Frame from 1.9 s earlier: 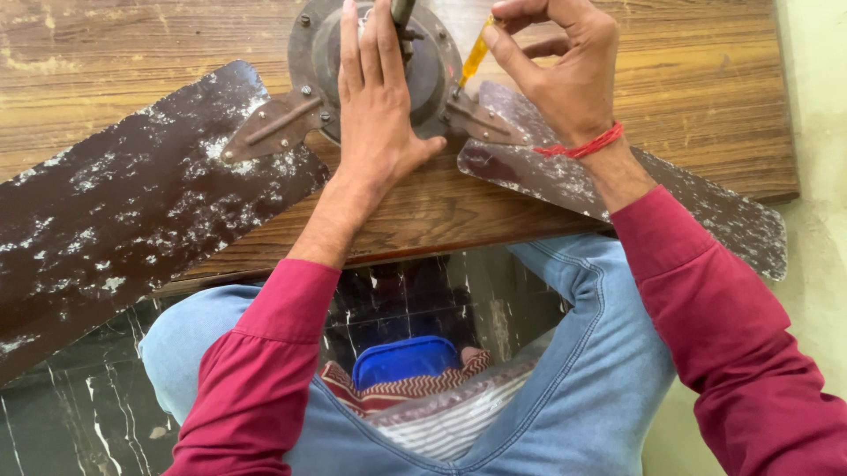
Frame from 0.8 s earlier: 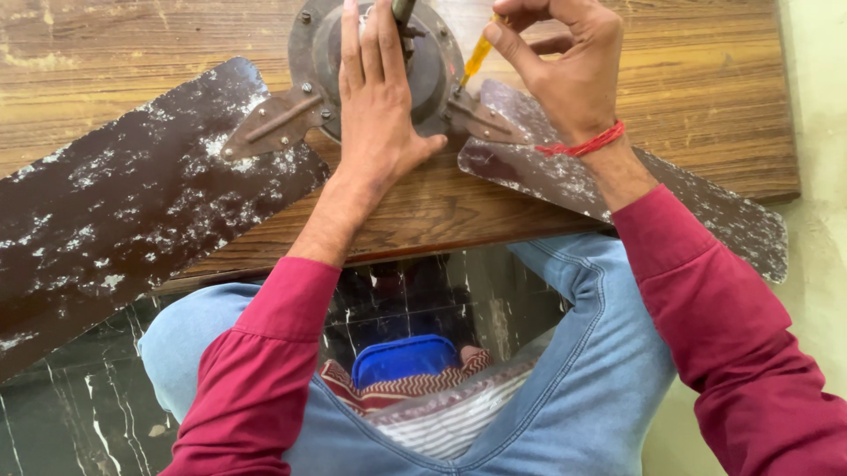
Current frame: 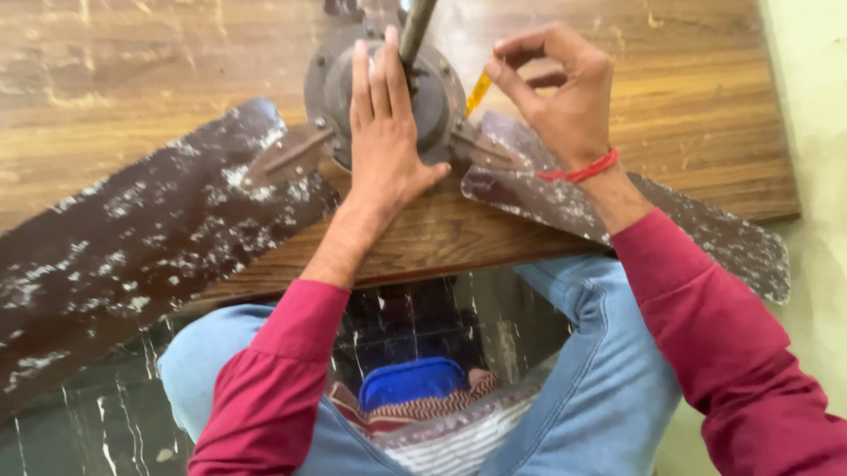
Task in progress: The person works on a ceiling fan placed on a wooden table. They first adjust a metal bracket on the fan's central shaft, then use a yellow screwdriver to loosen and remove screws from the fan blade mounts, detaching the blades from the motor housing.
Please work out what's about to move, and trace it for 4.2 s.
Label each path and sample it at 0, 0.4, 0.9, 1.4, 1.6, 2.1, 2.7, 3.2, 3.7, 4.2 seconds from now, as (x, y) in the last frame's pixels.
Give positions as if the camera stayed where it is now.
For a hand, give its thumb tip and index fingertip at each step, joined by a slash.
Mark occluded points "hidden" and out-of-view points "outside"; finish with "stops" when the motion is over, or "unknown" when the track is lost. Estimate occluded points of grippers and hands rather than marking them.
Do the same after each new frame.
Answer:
right hand: (491, 62)/(499, 51) (503, 59)/(502, 46) (504, 69)/(506, 53) (499, 68)/(506, 57) (502, 66)/(505, 54) stops

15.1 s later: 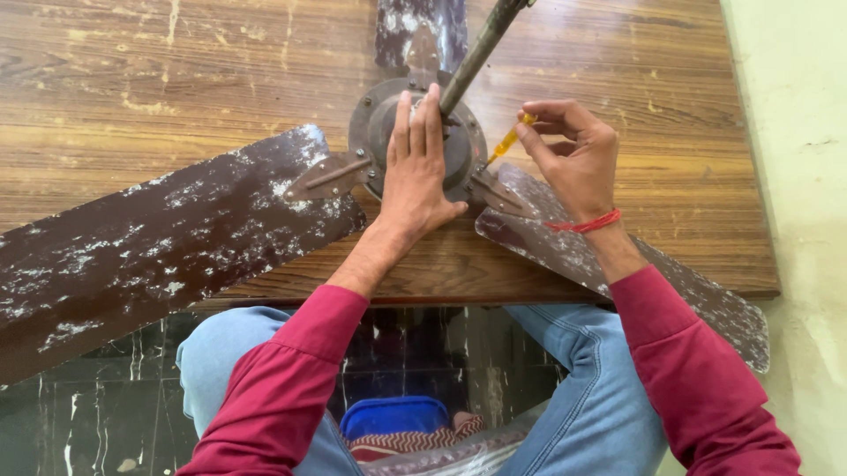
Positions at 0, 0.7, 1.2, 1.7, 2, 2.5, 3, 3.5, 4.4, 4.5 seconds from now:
yellow screwdriver: (507, 141) (505, 144) (506, 140) (505, 141) (505, 141) (504, 143) (506, 140) (506, 141) (502, 162) (502, 164)
small metal screw: (479, 171) (477, 173) (479, 170) (477, 172) (476, 171) (475, 171) (476, 170) (476, 170) (480, 191) (481, 190)
left hand: (465, 206)/(430, 97) (465, 204)/(429, 96) (464, 204)/(428, 97) (464, 204)/(427, 97) (463, 205)/(427, 96) (463, 203)/(426, 95) (464, 204)/(427, 96) (464, 204)/(427, 96) (467, 225)/(420, 120) (467, 228)/(420, 121)
right hand: (522, 128)/(525, 111) (521, 125)/(524, 113) (525, 122)/(525, 112) (530, 120)/(528, 111) (525, 125)/(528, 116) (526, 126)/(529, 117) (527, 123)/(530, 112) (529, 125)/(531, 112) (518, 152)/(518, 138) (517, 155)/(515, 140)

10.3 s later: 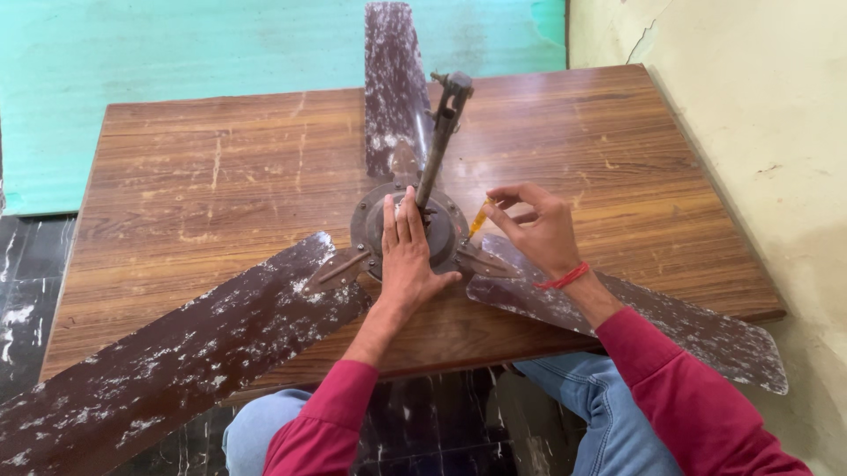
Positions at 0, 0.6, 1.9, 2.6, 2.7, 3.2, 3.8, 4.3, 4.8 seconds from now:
yellow screwdriver: (478, 219) (477, 218) (480, 212) (480, 212) (482, 211) (530, 228) (513, 218) (501, 210) (506, 248)
brown paint-flecked fan blade: (627, 305) (627, 305) (627, 305) (622, 284) stops
small metal screw: (463, 246) (463, 243) (462, 238) (465, 235) (467, 234) (498, 209) hidden hidden hidden
right hand: (490, 210)/(492, 197) (488, 210)/(489, 196) (497, 203)/(488, 191) (496, 207)/(487, 193) (498, 205)/(489, 191) (523, 186)/(515, 186) (490, 209)/(483, 207) (496, 211)/(494, 208) (489, 266)/(491, 256)

